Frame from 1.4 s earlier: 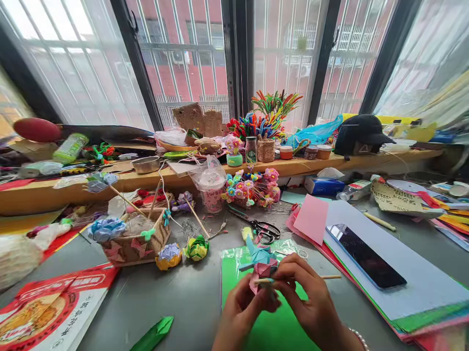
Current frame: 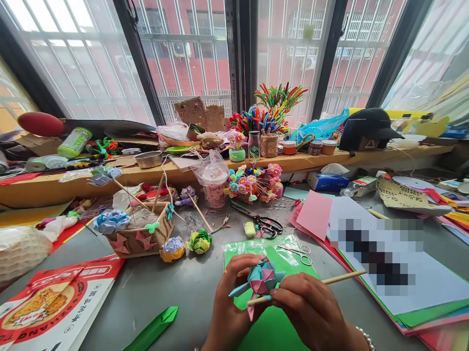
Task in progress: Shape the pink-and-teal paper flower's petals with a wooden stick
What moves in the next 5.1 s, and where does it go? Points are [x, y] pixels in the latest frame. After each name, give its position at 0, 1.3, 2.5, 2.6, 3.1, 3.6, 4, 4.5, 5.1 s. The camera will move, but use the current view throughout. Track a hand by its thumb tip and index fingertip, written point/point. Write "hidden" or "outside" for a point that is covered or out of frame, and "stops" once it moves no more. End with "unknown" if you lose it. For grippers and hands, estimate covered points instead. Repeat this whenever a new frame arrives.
pink-and-teal paper flower: [262, 280] [264, 288] [258, 278] [258, 280] [258, 276] [263, 287] stops
wooden stick: [308, 287] [310, 300] [305, 296] [305, 296] [304, 294] [309, 278] [309, 287] [308, 288] [312, 289]
left hand: [272, 299]/[261, 266] [274, 304]/[264, 275] [262, 299]/[249, 268] [264, 296]/[249, 268] [260, 298]/[257, 260] [259, 306]/[260, 269] [264, 321]/[264, 273] [263, 323]/[265, 271] [254, 300]/[261, 275]
right hand: [284, 300]/[273, 299] [288, 295]/[282, 304] [279, 292]/[275, 293] [280, 289]/[276, 292] [281, 291]/[273, 295] [283, 291]/[276, 266] [280, 293]/[271, 278] [281, 293]/[269, 276] [279, 290]/[275, 290]

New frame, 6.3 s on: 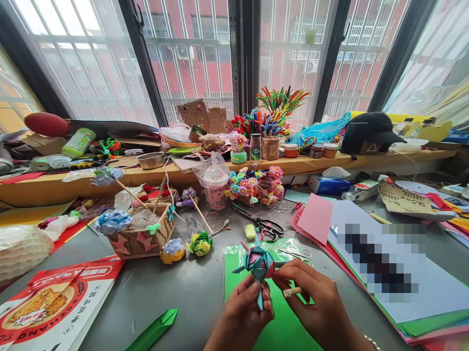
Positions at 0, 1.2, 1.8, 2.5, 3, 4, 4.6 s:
pink-and-teal paper flower: [259, 264] [259, 272] [261, 272] [244, 270] [246, 264] [252, 258] [255, 259]
wooden stick: [303, 289] [315, 290] [308, 276] [304, 294] [305, 292] [303, 291] [309, 294]
left hand: [260, 286]/[264, 281] [258, 289]/[268, 298] [262, 285]/[264, 291] [262, 277]/[262, 268] [263, 274]/[267, 274] [265, 276]/[264, 281] [266, 279]/[270, 287]
right hand: [285, 281]/[272, 281] [293, 290]/[281, 263] [286, 272]/[282, 270] [270, 291]/[260, 283] [274, 285]/[263, 275] [273, 285]/[259, 278] [273, 285]/[269, 281]

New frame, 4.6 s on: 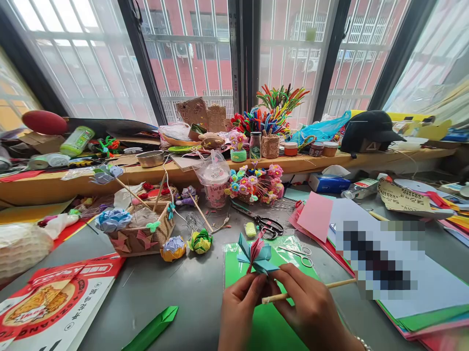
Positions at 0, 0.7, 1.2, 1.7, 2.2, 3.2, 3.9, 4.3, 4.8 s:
pink-and-teal paper flower: [256, 256] [254, 257] [254, 259] [253, 264] [251, 266] [258, 246] [255, 267] [258, 276] [262, 283]
wooden stick: [309, 291] [307, 290] [298, 297] [306, 292] [300, 299] [317, 277] [305, 285] stops
left hand: [267, 276]/[270, 284] [266, 275]/[269, 279] [264, 274]/[272, 278] [259, 273]/[259, 271] [263, 272]/[267, 271] [258, 277]/[258, 293] [255, 276]/[268, 277] [255, 279]/[264, 278] [259, 280]/[268, 284]
right hand: [273, 282]/[269, 278] [279, 283]/[267, 271] [276, 290]/[262, 275] [273, 284]/[267, 274] [282, 294]/[265, 279] [283, 263]/[281, 272] [275, 280]/[268, 285] [274, 283]/[262, 282] [276, 285]/[270, 291]

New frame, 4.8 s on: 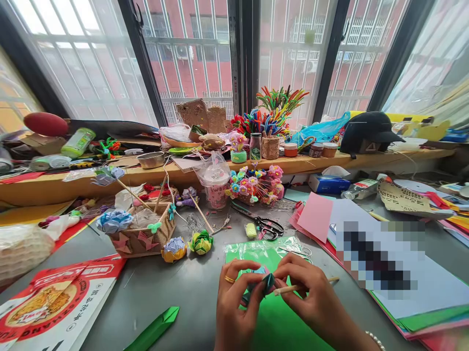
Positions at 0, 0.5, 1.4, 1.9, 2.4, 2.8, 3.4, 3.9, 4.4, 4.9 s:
pink-and-teal paper flower: [262, 284] [264, 291] [266, 287] [269, 287] [278, 308] [277, 307] [278, 306] [277, 305] [274, 305] [273, 301]
left hand: [260, 280]/[269, 284] [259, 278]/[265, 286] [260, 287]/[267, 283] [259, 283]/[268, 285] [271, 294]/[273, 301] [270, 301]/[272, 299] [265, 296]/[271, 301] [266, 293]/[271, 291] [261, 296]/[271, 301] [262, 296]/[273, 302]
right hand: [277, 285]/[271, 291] [276, 286]/[276, 293] [279, 280]/[288, 295] [274, 292]/[278, 307] [277, 301]/[275, 296] [276, 293]/[281, 300] [281, 287]/[283, 300] [280, 289]/[283, 301] [278, 290]/[280, 301] [278, 292]/[277, 300]

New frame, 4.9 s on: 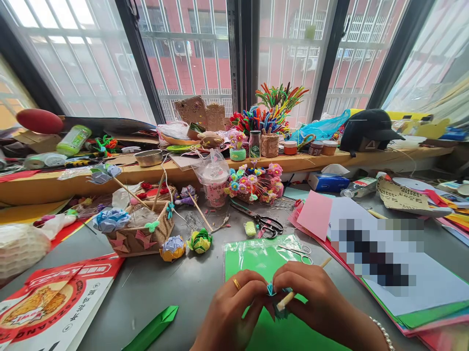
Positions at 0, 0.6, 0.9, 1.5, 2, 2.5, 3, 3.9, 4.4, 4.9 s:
pink-and-teal paper flower: [273, 300] [274, 297] [274, 302] [274, 294] [274, 299] [274, 302] [274, 297] [273, 290] stops
wooden stick: [304, 283] [307, 290] [309, 285] [307, 287] [309, 299] [308, 290] [309, 294] [307, 287] [310, 297] [310, 296]
left hand: [261, 295]/[272, 301] [261, 298]/[276, 304] [264, 300]/[274, 311] [261, 294]/[272, 297] [258, 299]/[272, 299] [259, 298]/[265, 303] [258, 292]/[266, 297] [258, 289]/[269, 288] stops
right hand: [277, 291]/[276, 298] [282, 291]/[274, 300] [280, 290]/[278, 303] [276, 294]/[273, 298] [287, 303]/[273, 297] [280, 295]/[274, 299] [282, 295]/[274, 295] [279, 287]/[271, 288] [284, 295]/[275, 294] [284, 295]/[272, 291]

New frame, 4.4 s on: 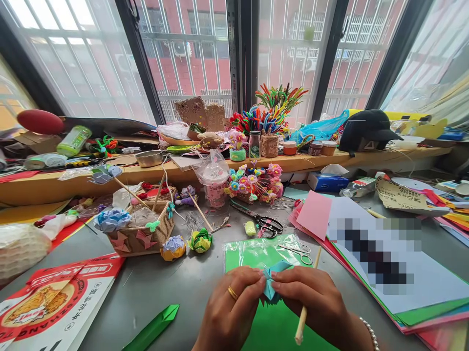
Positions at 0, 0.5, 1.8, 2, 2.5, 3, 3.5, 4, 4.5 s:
pink-and-teal paper flower: [270, 286] [271, 288] [266, 311] [268, 314] [264, 308] [259, 273] [265, 274] stops
wooden stick: [309, 294] [309, 294] [315, 296] [313, 298] [309, 291] [306, 270] [302, 279] [306, 286] [303, 282]
left hand: [258, 290]/[269, 287] [258, 291]/[268, 287] [261, 287]/[260, 297] [266, 294]/[263, 297] [262, 282]/[258, 289] [255, 284]/[264, 283] [265, 302]/[272, 294] [265, 300]/[275, 307] [265, 307]/[275, 307]
right hand: [284, 293]/[274, 293] [284, 293]/[272, 289] [287, 296]/[278, 303] [288, 294]/[279, 300] [283, 290]/[275, 294] [284, 266]/[279, 271] [279, 278]/[284, 286] [278, 291]/[289, 300] [284, 280]/[287, 295]

